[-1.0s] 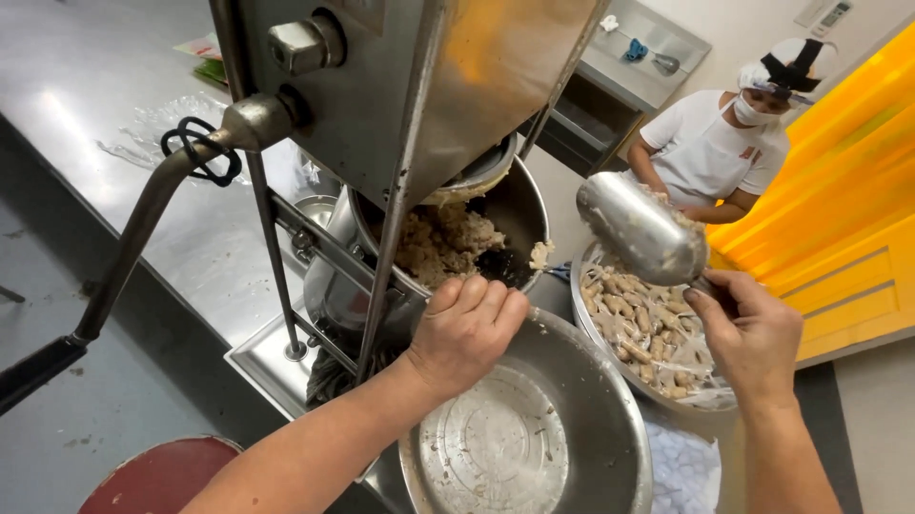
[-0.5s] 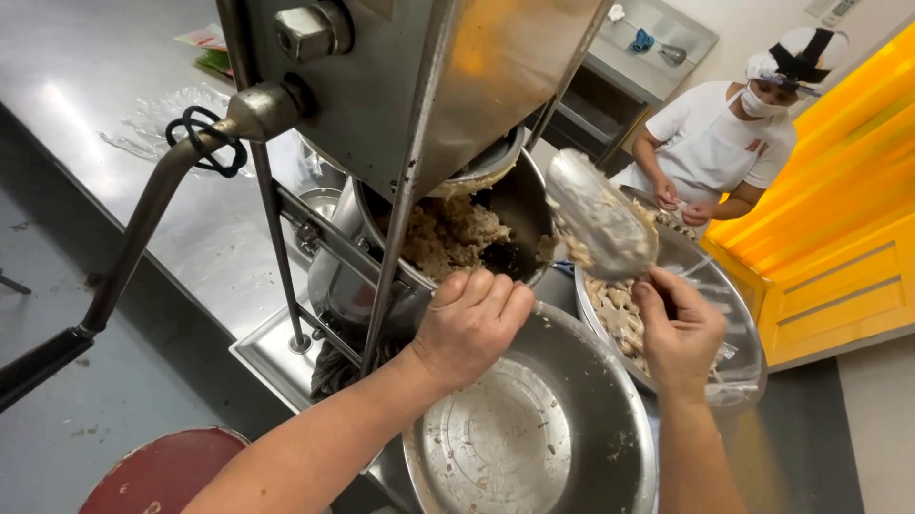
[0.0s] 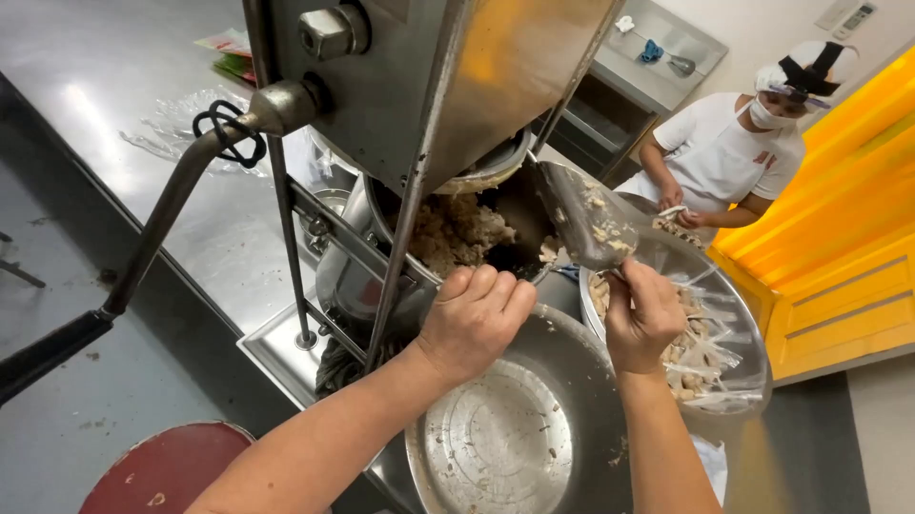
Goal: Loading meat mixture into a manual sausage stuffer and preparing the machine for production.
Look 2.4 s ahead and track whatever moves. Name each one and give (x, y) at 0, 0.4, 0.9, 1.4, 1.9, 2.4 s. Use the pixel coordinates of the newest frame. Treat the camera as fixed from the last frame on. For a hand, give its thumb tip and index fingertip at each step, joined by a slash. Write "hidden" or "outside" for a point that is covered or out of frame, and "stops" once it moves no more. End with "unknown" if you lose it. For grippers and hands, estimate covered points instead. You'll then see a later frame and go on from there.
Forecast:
metal scoop: (588, 218) (584, 209) (624, 340) (640, 308) (632, 356) (524, 453)
steel sausage stuffer cylinder: (436, 246) (435, 247) (437, 244) (440, 247) (419, 225) (431, 242)
left hand: (521, 288)/(511, 303) (522, 289)/(509, 308) (520, 272)/(508, 305) (517, 276)/(506, 307) (457, 216)/(489, 204) (475, 287)/(484, 285)
right hand: (612, 267)/(619, 265) (604, 256)/(611, 258) (666, 381)/(672, 365) (663, 377)/(668, 357) (657, 412)/(666, 399) (558, 475)/(563, 467)

